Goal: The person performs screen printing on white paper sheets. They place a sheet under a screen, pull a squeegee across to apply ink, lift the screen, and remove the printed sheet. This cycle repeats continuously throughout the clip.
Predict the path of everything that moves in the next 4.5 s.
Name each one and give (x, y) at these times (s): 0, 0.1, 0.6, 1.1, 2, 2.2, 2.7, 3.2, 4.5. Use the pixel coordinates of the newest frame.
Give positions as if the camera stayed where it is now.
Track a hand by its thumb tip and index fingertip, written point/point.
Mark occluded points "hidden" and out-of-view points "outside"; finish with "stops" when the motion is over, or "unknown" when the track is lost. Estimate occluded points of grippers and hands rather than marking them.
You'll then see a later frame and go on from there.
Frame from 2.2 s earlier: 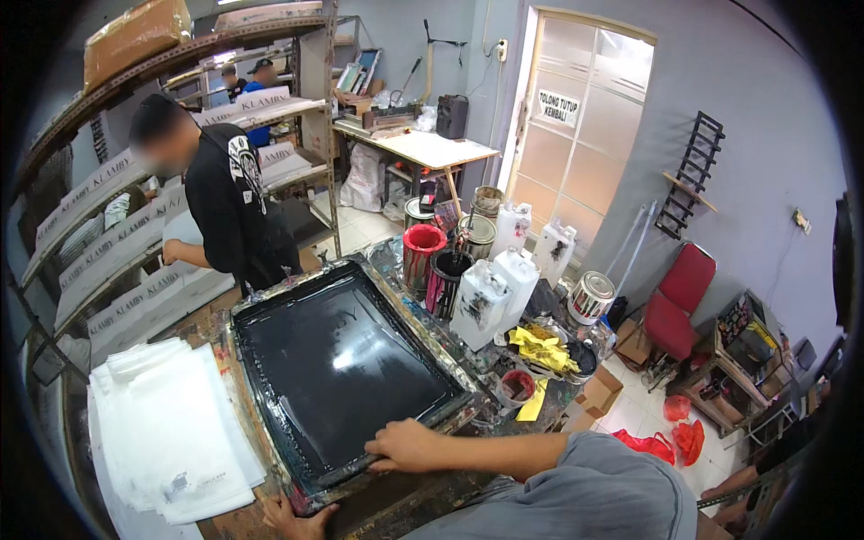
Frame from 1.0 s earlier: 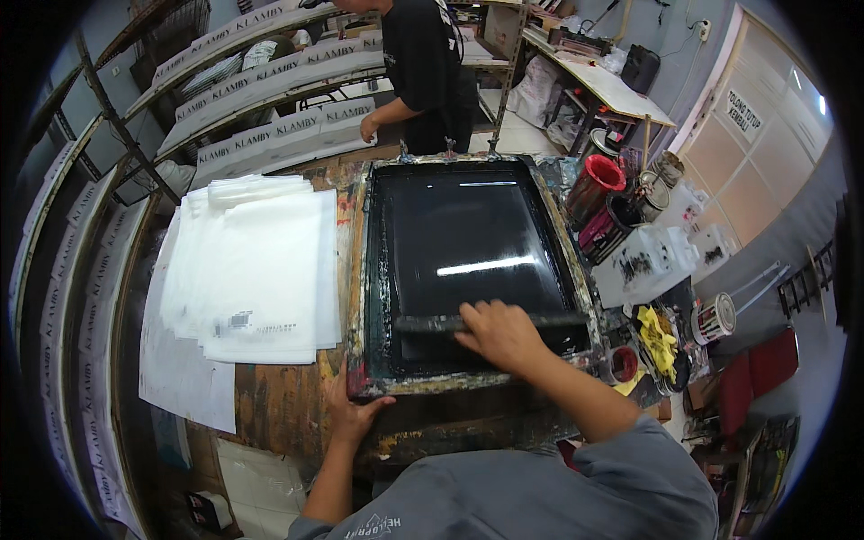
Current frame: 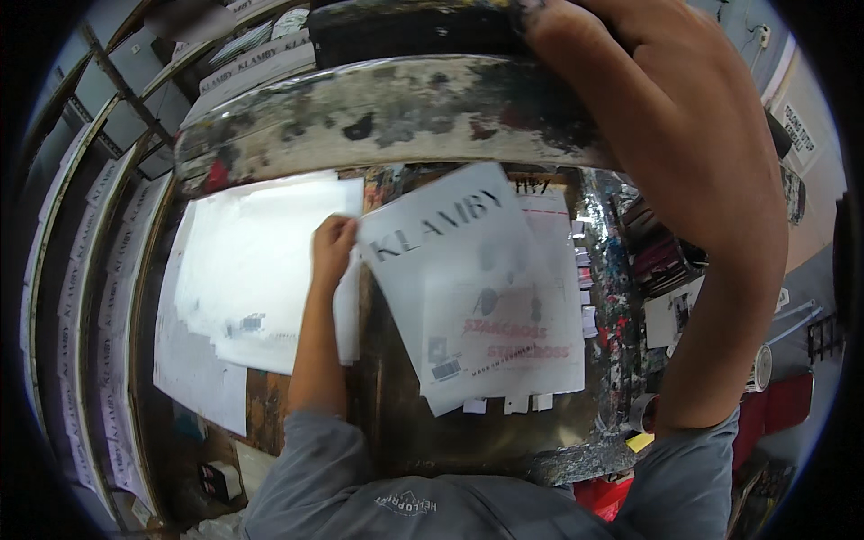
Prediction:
ink-stained screen printing frame: (445, 115) (459, 145) (499, 250) (571, 183) (546, 252) (510, 305) (502, 288) (488, 286) (527, 110)
black squeegee: (540, 34) (558, 65) (598, 188) (633, 119) (608, 190) (541, 379) (514, 299) (507, 180) (570, 38)
translucent white sheet: (466, 283) (424, 298) (247, 319) (247, 319) (247, 319) (247, 319) (247, 319) hidden hidden
translucent white sheet: hidden hidden hidden (499, 295) (513, 321) hidden hidden hidden (503, 291)
left hand: (355, 220)/(354, 223) (292, 269)/(296, 271) (276, 322)/(268, 298) (545, 349)/(550, 323) (438, 356)/(385, 296) (399, 409)/(352, 339) (417, 440)/(373, 392) (420, 443)/(366, 381) (418, 194)/(413, 193)
right hand: (556, 36)/(593, 49) (559, 53)/(590, 53) (532, 165)/(591, 136) (507, 106)/(577, 110) (499, 148)/(574, 123) (510, 391)/(524, 348) (493, 320)/(496, 298) (479, 186)/(493, 177) (534, 23)/(563, 27)

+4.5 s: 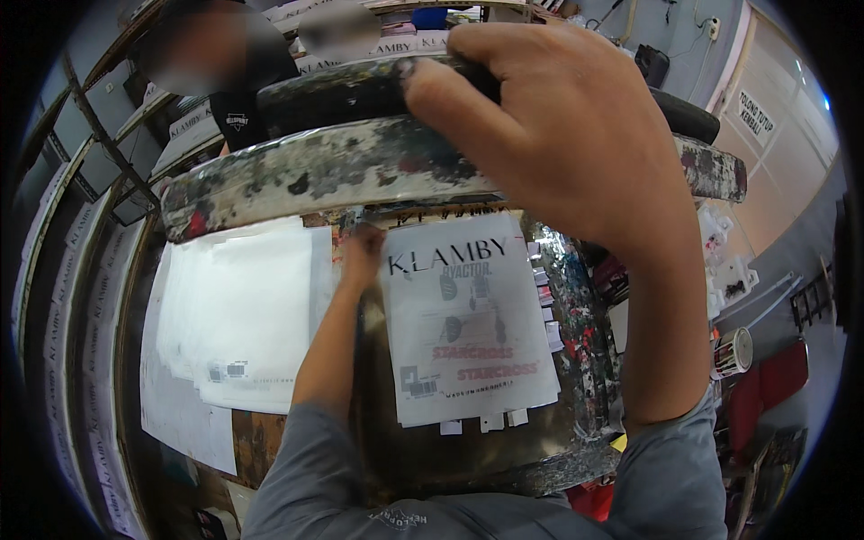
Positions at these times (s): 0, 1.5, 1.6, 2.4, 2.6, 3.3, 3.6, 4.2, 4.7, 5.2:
ink-stained screen printing frame: (445, 155) (462, 221) (465, 228) (471, 326) (474, 316) (466, 316) (469, 316) (454, 270) (427, 181) (447, 251)
black squeegee: (479, 84) hidden hidden (508, 398) (493, 422) (459, 203) (480, 299) (519, 205) (488, 107) (518, 182)
translucent white sheet: (466, 317) (318, 361) (318, 361) (318, 361) hidden hidden hidden hidden hidden hidden
left hand: (380, 233)/(375, 233) (489, 388)/(486, 355) (440, 392)/(425, 360) (384, 442)/(337, 389) (398, 452)/(347, 411) (398, 471)/(343, 418) (396, 459)/(339, 410) (318, 269)/(319, 255) (360, 239)/(357, 239) (394, 239)/(389, 222)
right hand: (442, 79)/(477, 73) (441, 156)/(512, 159) (443, 157)/(524, 169) (476, 417)/(488, 393) (469, 443)/(477, 420) (430, 214)/(445, 205) (444, 312)/(459, 295) (458, 212)/(512, 194) (456, 116)/(507, 106) (461, 187)/(523, 186)

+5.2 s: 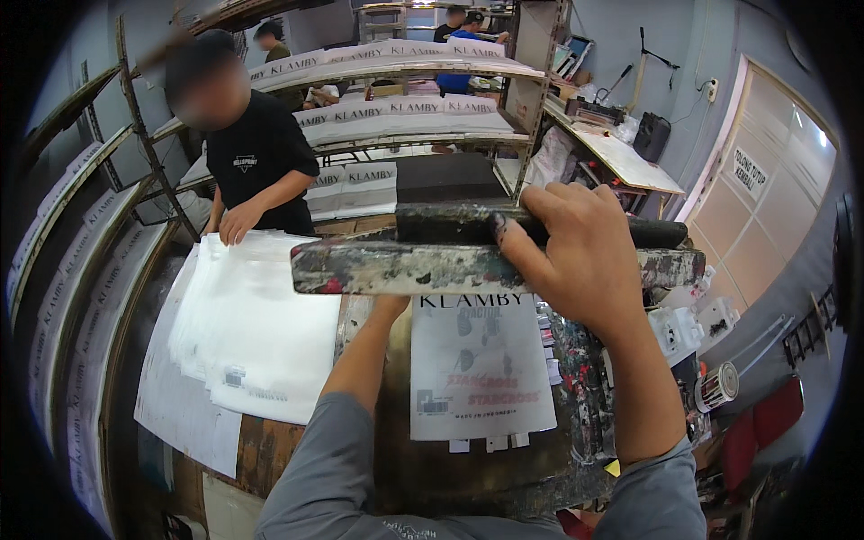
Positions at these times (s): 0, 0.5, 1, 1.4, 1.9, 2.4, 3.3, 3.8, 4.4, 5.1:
ink-stained screen printing frame: (493, 267) (478, 236) (483, 269) (501, 261) (518, 262) (511, 275) (474, 353) (473, 348) (498, 334) (476, 208)
black squeegee: (540, 225) (529, 193) (543, 233) (538, 214) (543, 225) (548, 238) (484, 310) (476, 275) (537, 360) (509, 165)
translucent white sheet: (481, 358) (339, 372) (240, 338) (240, 338) (240, 338) (240, 338) hidden hidden hidden hidden
translucent white sheet: hidden hidden hidden (443, 355) (490, 355) (486, 361) (486, 361) (486, 361) (486, 361) (464, 356)
left hand: (414, 283)/(410, 268) (242, 368)/(243, 370) (323, 380)/(322, 357) (504, 398)/(500, 358) (465, 401)/(456, 369) (431, 404)/(404, 361) (408, 485)/(360, 441) (407, 482)/(354, 435) (364, 406)/(310, 363) (387, 287)/(383, 291)
right hand: (508, 225)/(542, 229) (505, 194)/(538, 195) (503, 236)/(534, 221) (497, 218)/(526, 205) (512, 191)/(554, 231) (506, 218)/(537, 223) (459, 324)/(467, 309) (452, 284)/(465, 275) (496, 374)/(518, 349) (513, 164)/(532, 163)

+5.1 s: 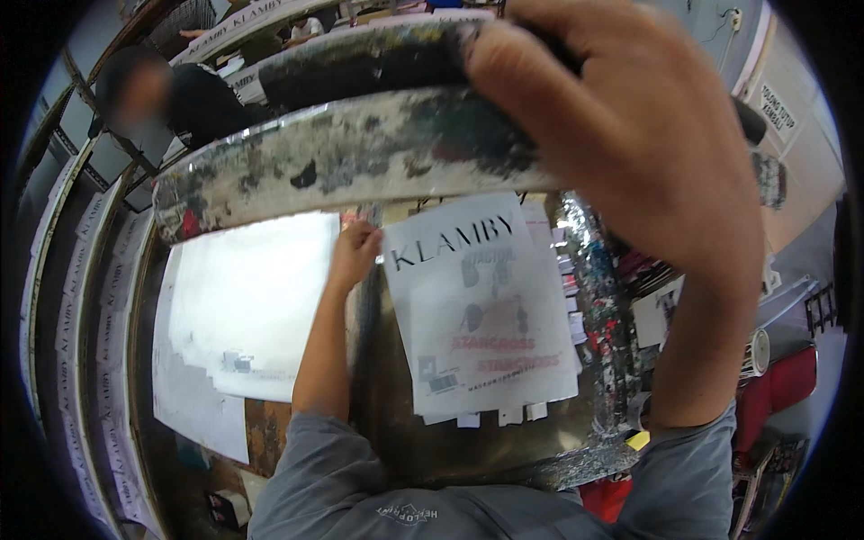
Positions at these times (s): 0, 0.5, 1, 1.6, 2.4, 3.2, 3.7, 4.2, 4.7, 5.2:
ink-stained screen printing frame: (445, 142) (419, 202) (455, 246) (471, 175) (455, 208) (449, 270) (461, 268) (517, 240) (561, 234) (507, 271)
black squeegee: (499, 61) (534, 128) (553, 195) (594, 115) (583, 145) (550, 203) (551, 200) (584, 162) hidden hidden
stack of white sheets: (250, 304) (250, 304) (250, 304) (250, 304) (286, 313) (292, 328) (284, 319) (275, 310) stops
translucent white sheet: (475, 304) (291, 298) (263, 304) (263, 304) (263, 304) hidden hidden hidden hidden hidden
translucent white sheet: hidden hidden hidden hidden hidden hidden hidden (398, 331) (494, 319) (499, 323)
left hand: (379, 232)/(375, 237) (198, 322)/(193, 318) (256, 385)/(254, 387) (178, 308)/(172, 300) (221, 294)/(203, 289) (252, 343)/(224, 329) unknown
right hand: (505, 54)/(544, 58) (514, 127)/(559, 114) (550, 194)/(593, 163) (649, 136)/(656, 82) (616, 167)/(636, 138) (529, 205)/(573, 164) (506, 203)/(564, 171) (474, 186)/(530, 194) (514, 114)/(536, 129) (512, 146)/(595, 212)

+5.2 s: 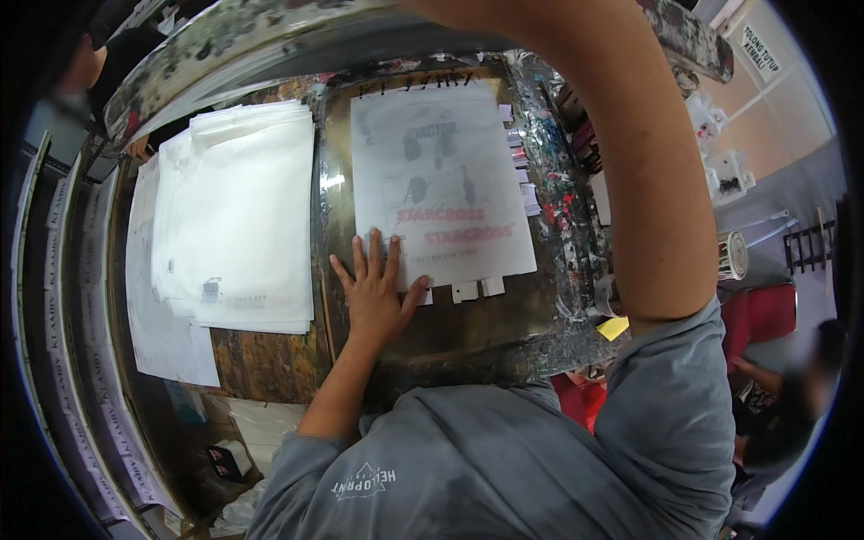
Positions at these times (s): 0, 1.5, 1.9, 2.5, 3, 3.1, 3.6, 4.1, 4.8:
ink-stained screen printing frame: (365, 27) (434, 184) (435, 179) (408, 134) outside outside (369, 15) (385, 21) outside
black squeegee: hidden (424, 81) (434, 111) (476, 151) outside outside outside outside hidden
translucent white sheet: (440, 186) hidden hidden (425, 283) (443, 190) (441, 191) (261, 237) (139, 216) (139, 216)
translucent white sheet: hidden hidden hidden hidden hidden hidden hidden (253, 226) (439, 184)
left hand: (419, 283)/(390, 240) (373, 356)/(318, 321) (371, 349)/(311, 307) (244, 271)/(210, 228) (359, 108)/(354, 95) (358, 106)/(353, 102) (172, 289)/(175, 294) (319, 268)/(311, 231) (515, 233)/(510, 198)
right hand: outside (396, 95)/(413, 85) (402, 126)/(418, 111) (414, 174)/(450, 134) outside outside outside outside outside

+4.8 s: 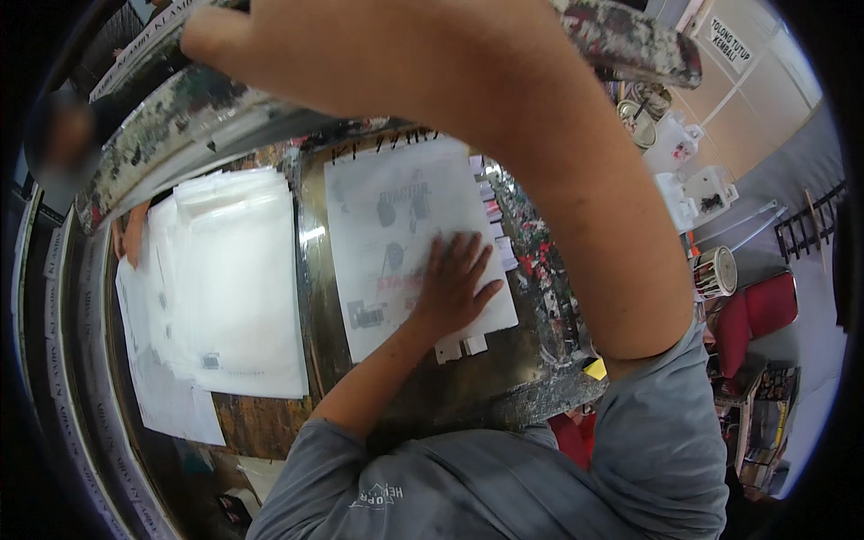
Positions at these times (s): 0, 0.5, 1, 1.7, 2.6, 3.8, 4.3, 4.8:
ink-stained screen printing frame: (297, 115) (332, 137) (390, 239) (412, 242) (408, 243) (313, 104) (327, 181) (338, 156)
black squeegee: hidden hidden (440, 311) (405, 170) (450, 342) (355, 13) (375, 96) (377, 69)
translucent white sheet: (416, 246) (403, 283) hidden hidden hidden (341, 271) (171, 363) (129, 401)
left hand: (494, 287)/(487, 251) (396, 341)/(376, 307) (318, 371)/(271, 323) (371, 414)/(316, 384) (350, 394)/(289, 357) (248, 232)/(248, 242) (156, 365)/(134, 366) (436, 279)/(427, 240)
right hand: (189, 17)/(318, 18) (214, 24)/(346, 34) (401, 340)/(405, 285) (379, 188)/(390, 173) (423, 362)/(430, 335) (259, 40)/(335, 21) (276, 117)/(352, 79) (278, 97)/(346, 60)

